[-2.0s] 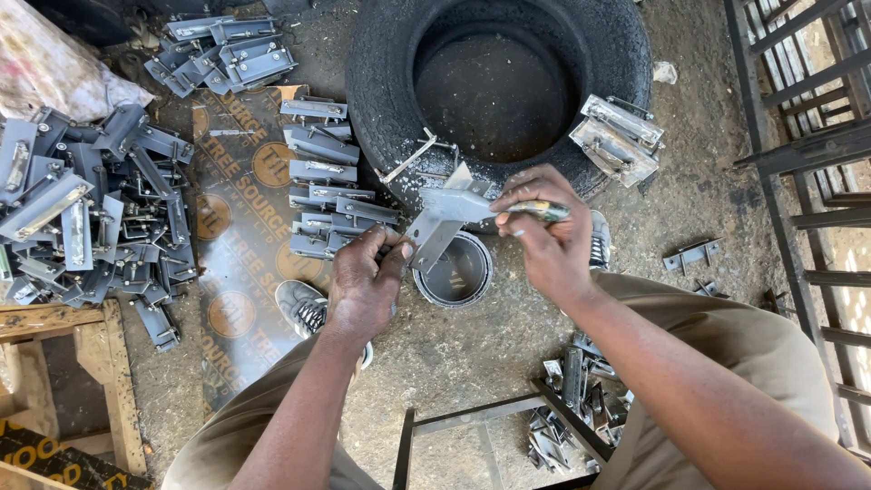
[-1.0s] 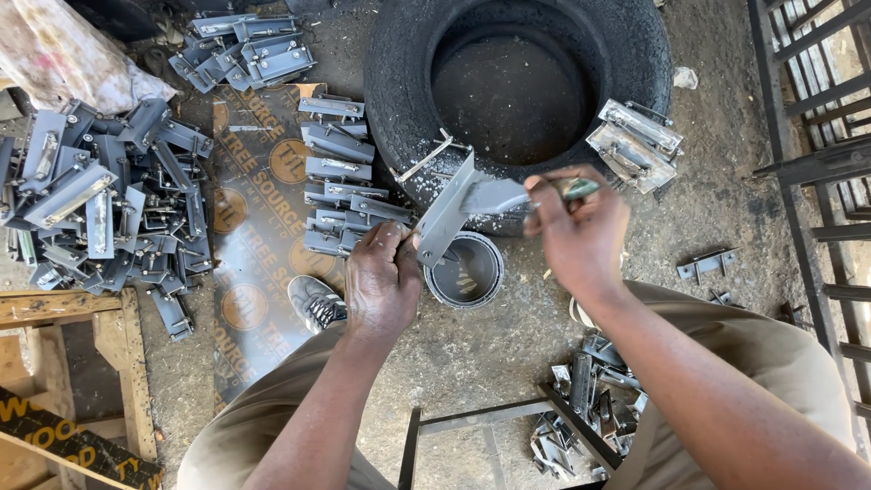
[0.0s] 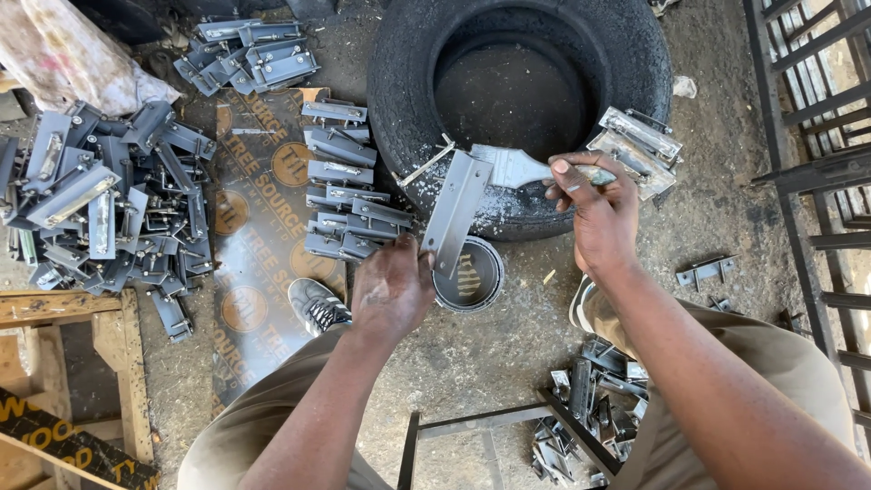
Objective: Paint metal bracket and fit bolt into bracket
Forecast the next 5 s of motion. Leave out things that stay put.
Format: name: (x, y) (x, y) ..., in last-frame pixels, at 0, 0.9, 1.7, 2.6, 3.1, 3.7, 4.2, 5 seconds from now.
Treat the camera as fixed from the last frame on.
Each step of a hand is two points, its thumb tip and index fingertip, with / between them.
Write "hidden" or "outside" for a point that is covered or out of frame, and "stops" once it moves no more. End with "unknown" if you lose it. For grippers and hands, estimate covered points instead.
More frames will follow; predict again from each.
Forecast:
grey metal angle bracket: (456, 212) (443, 196) (448, 191) (441, 176) (460, 183) (474, 189) (475, 196) (459, 190)
paintbrush: (539, 170) (498, 219) (520, 209) (487, 261) (508, 215) (527, 220) (575, 162) (535, 220)
left hand: (425, 263)/(419, 273) (424, 244)/(416, 253) (422, 240)/(415, 249) (421, 228)/(416, 241) (435, 230)/(431, 244) (438, 236)/(431, 246) (436, 237)/(429, 243) (421, 229)/(421, 243)
right hand: (557, 161)/(557, 162) (501, 235)/(503, 231) (519, 213)/(522, 215) (475, 255)/(483, 262) (511, 214)/(513, 215) (523, 206)/(529, 221) (586, 155)/(588, 166) (528, 204)/(541, 217)

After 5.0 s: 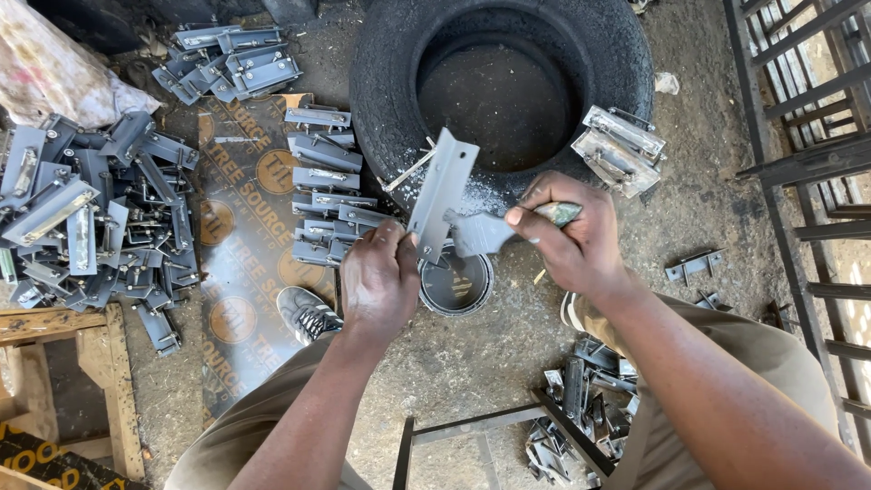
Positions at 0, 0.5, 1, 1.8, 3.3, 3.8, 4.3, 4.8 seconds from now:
grey metal angle bracket: (442, 195) (360, 187) (380, 177) (390, 161) (400, 103) (404, 105) (411, 108) (433, 114)
paintbrush: (514, 226) (467, 245) (479, 258) stops
U-shaped double bolt: (446, 170) (446, 170) (446, 170) (492, 166) (486, 126) (483, 130) (484, 128) (482, 135)
left hand: (405, 235)/(406, 250) (363, 222)/(372, 231) (375, 216)/(386, 226) (378, 197)/(393, 212) (409, 183)/(412, 199) (407, 180)/(410, 198) (415, 180)/(417, 199) (421, 195)/(424, 211)
right hand: (511, 207)/(524, 221) (482, 245)/(487, 241) (493, 257)/(512, 262) (508, 169)/(509, 168) (522, 119)/(502, 102) (516, 123)/(494, 113) (463, 153)/(504, 69) (441, 189)/(482, 99)

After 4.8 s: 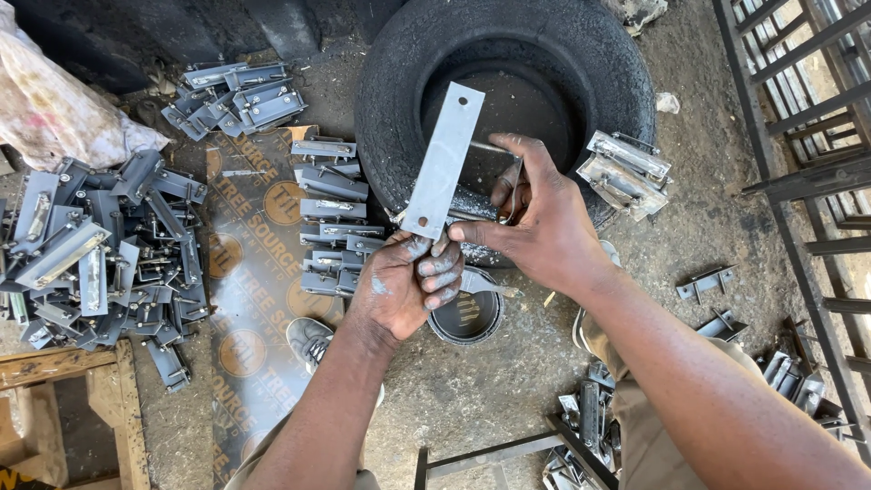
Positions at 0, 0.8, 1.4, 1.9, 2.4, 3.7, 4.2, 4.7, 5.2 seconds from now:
grey metal angle bracket: (444, 161) (468, 171) (499, 206) (481, 218) (459, 241) (388, 224) (383, 224) (373, 210) (381, 215)
paintbrush: (486, 284) (486, 284) (486, 284) (486, 284) (486, 284) (491, 295) (476, 310) (509, 288) (531, 263)
U-shaped double bolt: (495, 184) (437, 171) (479, 201) (468, 214) (442, 240) (322, 233) (306, 233) (318, 222) (333, 229)
left hand: (434, 240)/(437, 254) (457, 248)/(459, 252) (475, 248)/(488, 258) (485, 247)/(429, 162) (491, 262)/(421, 161) (406, 222)/(336, 197) (414, 221)/(340, 205) (406, 207)/(299, 198) (416, 219)/(331, 195)
right hand: (455, 234)/(492, 143) (566, 139)/(443, 142) (454, 234)/(492, 105) (475, 249)/(484, 118) (473, 275)/(448, 166) (493, 298)/(492, 296) (469, 310)/(472, 307) (527, 283)/(520, 287) (562, 251)/(559, 260)

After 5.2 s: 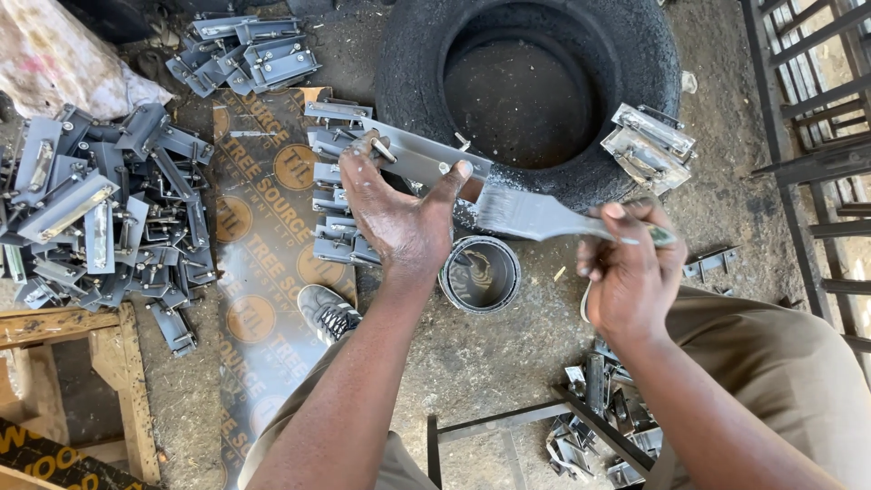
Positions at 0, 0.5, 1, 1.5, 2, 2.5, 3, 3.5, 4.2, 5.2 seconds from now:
grey metal angle bracket: (426, 166) (427, 159) (422, 157) (428, 173) (429, 210) (428, 209) (429, 207) (430, 207) (435, 205) (427, 203)
paintbrush: (572, 222) (558, 221) (530, 214) (590, 209) (533, 239) (539, 235) (525, 229) (525, 223) (527, 228) (535, 218)
U-shaped double bolt: (414, 159) (419, 159) (413, 160) (413, 170) (426, 197) (426, 196) hidden hidden hidden hidden
left hand: (462, 172)/(375, 144) (467, 172)/(388, 140) (464, 178)/(377, 148) (442, 163)/(364, 155) (448, 171)/(391, 187) (450, 169)/(396, 191) (444, 164)/(392, 188) (447, 162)/(388, 183) (451, 166)/(391, 185) (436, 162)/(382, 182)
right hand: (610, 207)/(605, 216) (588, 209)/(582, 223) (544, 205)/(539, 217) (618, 198)/(618, 208) (549, 258)/(551, 245) (558, 245)/(559, 240) (542, 245)/(541, 247) (552, 236)/(550, 235) (543, 237)/(541, 236) (564, 233)/(560, 229)

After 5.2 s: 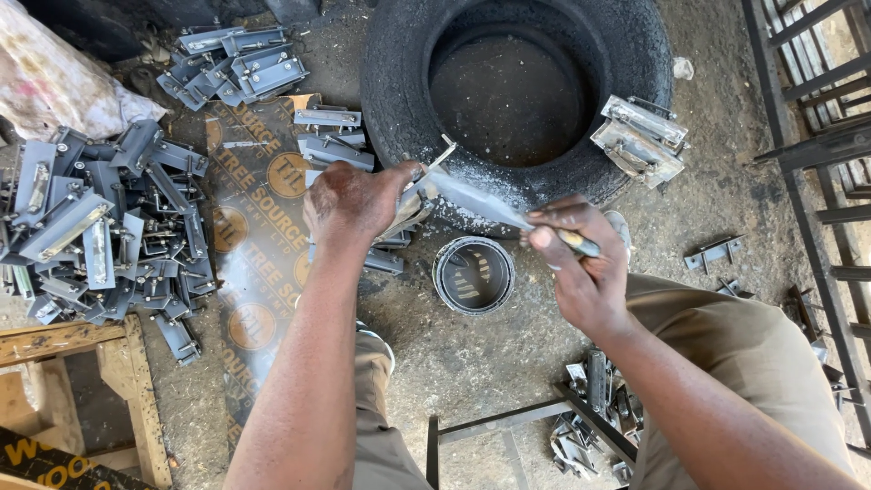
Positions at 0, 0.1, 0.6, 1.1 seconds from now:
grey metal angle bracket: (408, 204) (411, 199) (417, 180) (418, 149)
paintbrush: (514, 216) (524, 213) (521, 213) (549, 192)
left hand: (414, 163)/(364, 185) (418, 162)/(366, 183) (422, 146)/(343, 161) (444, 152)/(368, 108)
right hand: (542, 232)/(537, 228) (551, 226)/(549, 221) (546, 229)/(542, 224) (587, 198)/(573, 198)

